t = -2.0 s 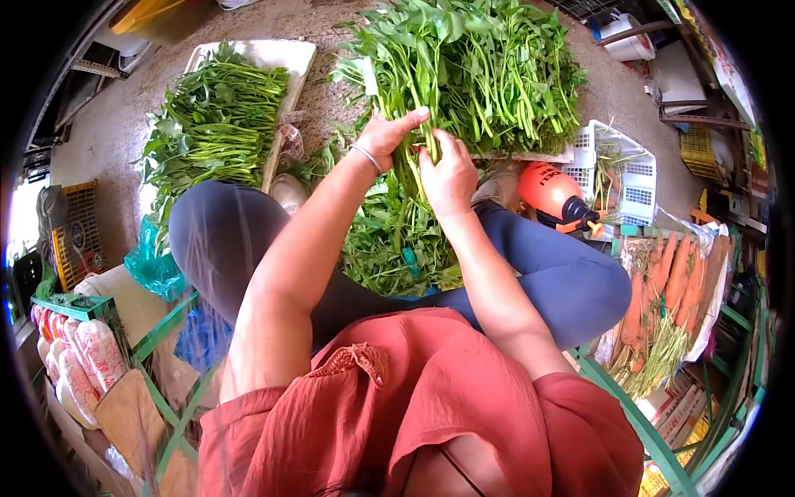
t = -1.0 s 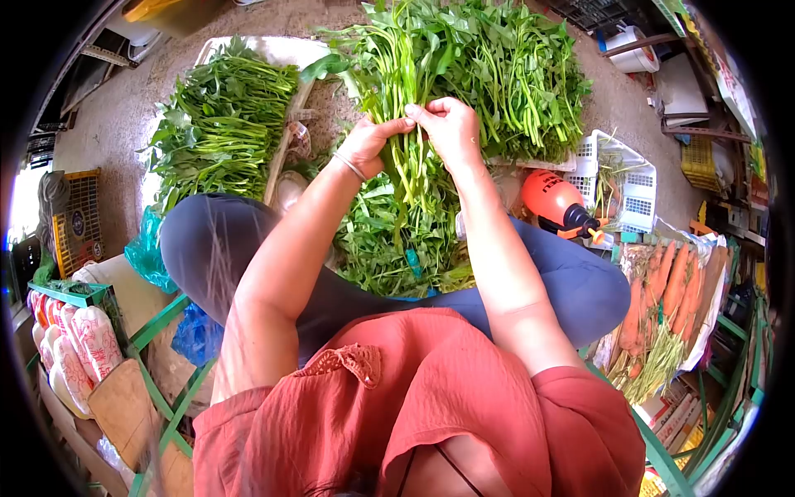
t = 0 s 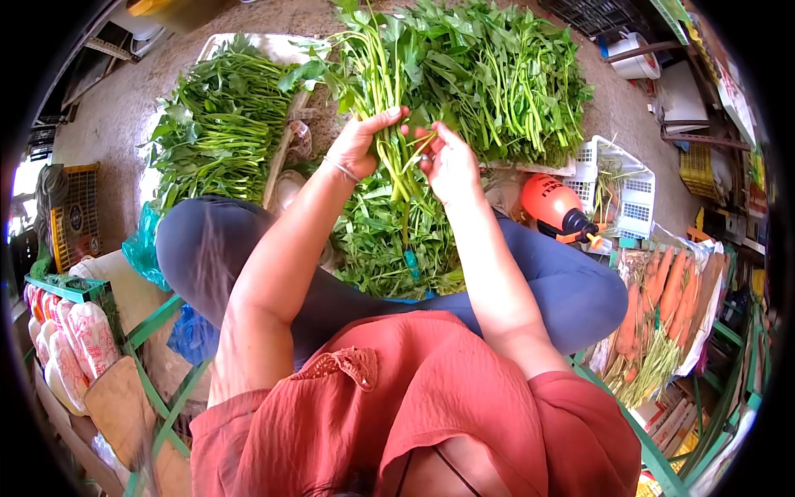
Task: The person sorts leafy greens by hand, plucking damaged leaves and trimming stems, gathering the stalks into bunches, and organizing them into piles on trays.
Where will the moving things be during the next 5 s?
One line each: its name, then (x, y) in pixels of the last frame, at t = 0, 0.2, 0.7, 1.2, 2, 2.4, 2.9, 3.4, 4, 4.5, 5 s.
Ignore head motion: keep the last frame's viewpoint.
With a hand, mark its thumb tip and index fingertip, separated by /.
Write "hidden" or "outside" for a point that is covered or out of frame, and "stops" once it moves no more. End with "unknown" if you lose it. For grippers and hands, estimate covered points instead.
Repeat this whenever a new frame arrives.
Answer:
large bunch of water spinach: (379, 93) (367, 90) (377, 92) (350, 100) (350, 101) (352, 100) (383, 99) (397, 105) (347, 91) (351, 94) (367, 98)
left hand: (394, 110)/(405, 108) (388, 106)/(396, 104) (403, 124)/(403, 103) (373, 109)/(379, 105) (374, 104)/(383, 104) (382, 106)/(387, 110) (410, 112)/(420, 119) (418, 120)/(423, 119) (381, 97)/(386, 96) (384, 102)/(390, 101) (391, 103)/(400, 105)
right hand: (441, 127)/(433, 129) (435, 138)/(429, 143) (387, 115)/(398, 86) (406, 156)/(420, 162) (472, 123)/(475, 132) (511, 110)/(521, 113) (513, 129)/(501, 121) (428, 150)/(424, 153) (517, 129)/(517, 111) (538, 94)/(544, 103) (490, 96)/(491, 91)

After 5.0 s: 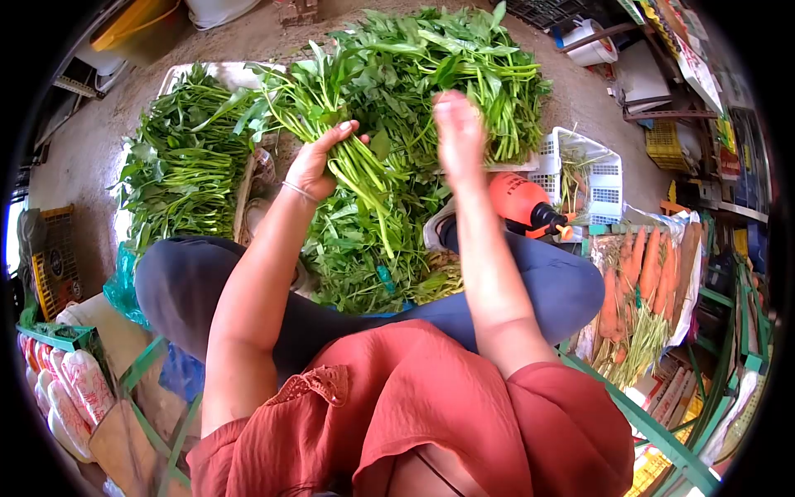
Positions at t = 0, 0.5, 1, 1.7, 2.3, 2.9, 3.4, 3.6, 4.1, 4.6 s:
large bunch of water spinach: (320, 122) (303, 121) (303, 127) (369, 127) (298, 118) (302, 120) (282, 109) (293, 111) (307, 118) (326, 119)
left hand: (344, 124)/(354, 125) (333, 127)/(338, 127) (338, 130)/(341, 129) (396, 156)/(392, 145) (332, 123)/(333, 121) (337, 125)/(344, 120) (319, 103)/(325, 84) (316, 106)/(327, 87) (331, 116)/(338, 113) (352, 141)/(356, 131)
right hand: (441, 105)/(442, 99) (386, 192)/(402, 205) (489, 119)/(498, 122) (412, 150)/(410, 154) (446, 135)/(458, 129) (517, 73)/(514, 74) (414, 142)/(421, 130) (400, 157)/(404, 146) (401, 166)/(397, 150) (380, 167)/(384, 148)

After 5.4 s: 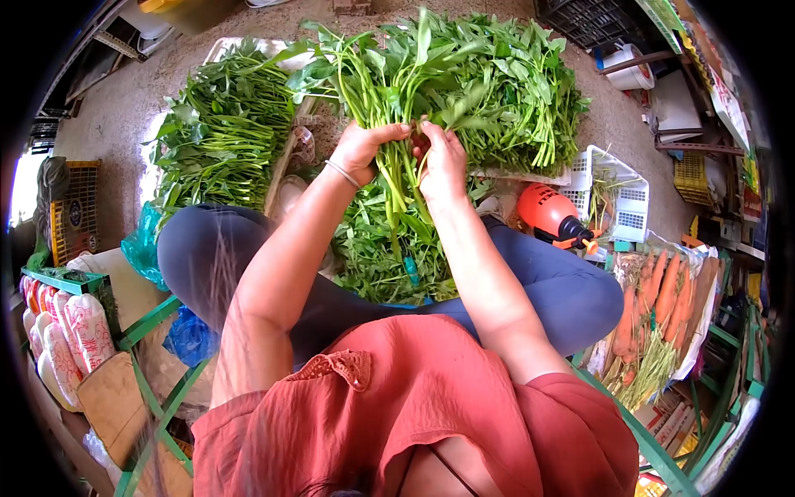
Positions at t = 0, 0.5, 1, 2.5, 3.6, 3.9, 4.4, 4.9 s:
large bunch of water spinach: (383, 106) (373, 99) (328, 90) (381, 103) (367, 103) (370, 107) (375, 104) (413, 99)
left hand: (408, 128)/(408, 117) (400, 124)/(398, 112) (356, 94)/(358, 87) (397, 164)/(400, 146) (390, 115)/(399, 111) (391, 114)/(398, 116) (401, 114)/(408, 115) (439, 128)/(433, 117)
right hand: (426, 122)/(425, 121) (435, 133)/(429, 128) (425, 237)/(436, 223) (492, 83)/(493, 61) (567, 119)/(566, 123) (541, 118)/(549, 122) (565, 109)/(564, 111) (487, 138)/(495, 141)

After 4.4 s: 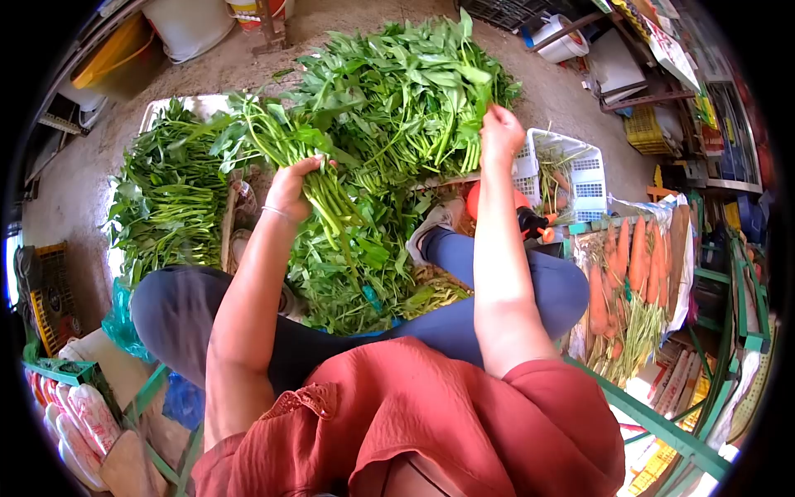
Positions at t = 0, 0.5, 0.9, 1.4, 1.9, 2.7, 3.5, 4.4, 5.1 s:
large bunch of water spinach: (291, 152) (326, 137) (335, 136) (327, 140) (286, 133) (289, 144) (315, 151) (296, 161) (265, 160)
left hand: (318, 156)/(326, 154) (357, 160)/(351, 149) (362, 161)/(359, 153) (356, 161)/(353, 151) (315, 138)/(315, 132) (316, 149)/(323, 145) (343, 177)/(341, 157) (315, 165)/(323, 163) (298, 168)/(294, 156)
right hand: (487, 104)/(487, 105) (408, 157)/(417, 158) (379, 185)/(382, 178) (361, 193)/(366, 182) (398, 232)/(408, 230) (374, 209)/(376, 200) (336, 157)/(347, 155) (325, 159)/(324, 157) (290, 232)/(298, 206)

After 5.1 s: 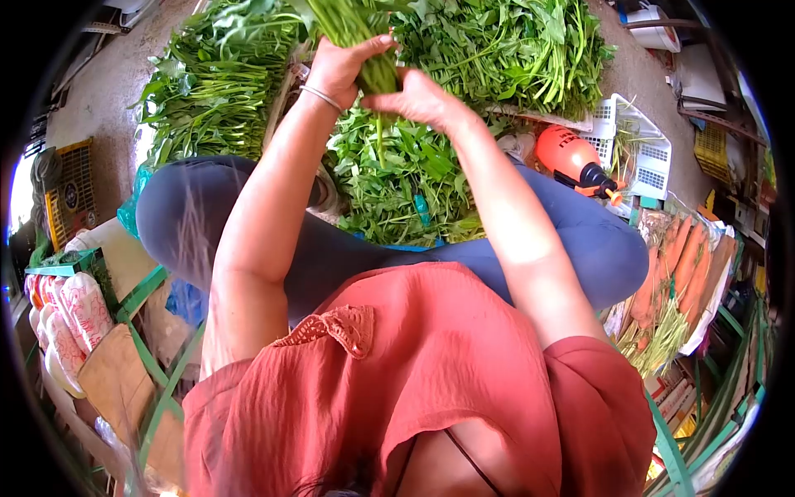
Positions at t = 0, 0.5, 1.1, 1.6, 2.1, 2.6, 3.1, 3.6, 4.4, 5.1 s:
large bunch of water spinach: (348, 27) (343, 46) (273, 46) (281, 49) (285, 46) (344, 39) (319, 52) outside (257, 40) (230, 28)
small knife with teal handle: (420, 205) (420, 205) (398, 171) (360, 80) (361, 202) (408, 200) stops
left hand: (387, 41)/(382, 30) (357, 33)/(361, 28) (304, 27)/(290, 22) (322, 38)/(290, 40) (327, 34)/(323, 29) (392, 61)/(391, 48) (348, 48)/(359, 58) (82, 160)/(86, 135) (235, 40)/(221, 33) (210, 61)/(198, 31)
right hand: (361, 107)/(371, 87) (403, 126)/(405, 141) (391, 201)/(399, 184) (342, 102)/(350, 106) (358, 184)/(359, 194) (405, 71)/(413, 62) (362, 94)/(362, 89) outside (259, 64)/(264, 40) (379, 103)/(377, 87)

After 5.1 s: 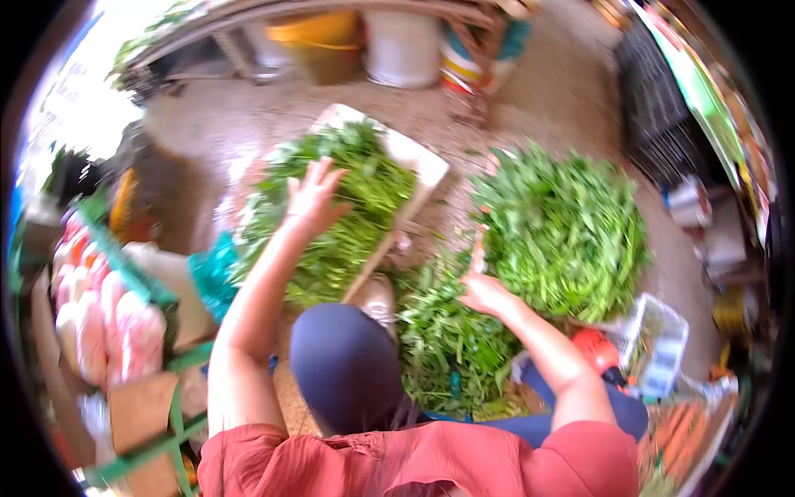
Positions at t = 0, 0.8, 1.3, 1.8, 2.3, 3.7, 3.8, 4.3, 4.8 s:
leafy water spinach stalk: hidden hidden hidden (632, 253) (640, 234) (469, 197) (466, 211) (446, 215) (502, 266)
leafy water spinach stalk: hidden hidden hidden hidden hidden hidden (598, 283) (594, 294) (522, 283)
left hand: (344, 209)/(342, 171) (428, 296)/(433, 246) (476, 340)/(490, 288) (478, 319)/(487, 283) (469, 318)/(480, 281) (473, 224)/(472, 219) (467, 222)/(470, 215) (455, 235)/(452, 236) (512, 285)/(505, 292)
right hand: (461, 301)/(461, 285) (604, 281)/(619, 291) (607, 284)/(616, 289) (625, 277)/(625, 286) (635, 261)/(636, 260) (537, 315)/(539, 307) (576, 307)/(587, 306) (574, 309)/(575, 308) (494, 325)/(497, 317)

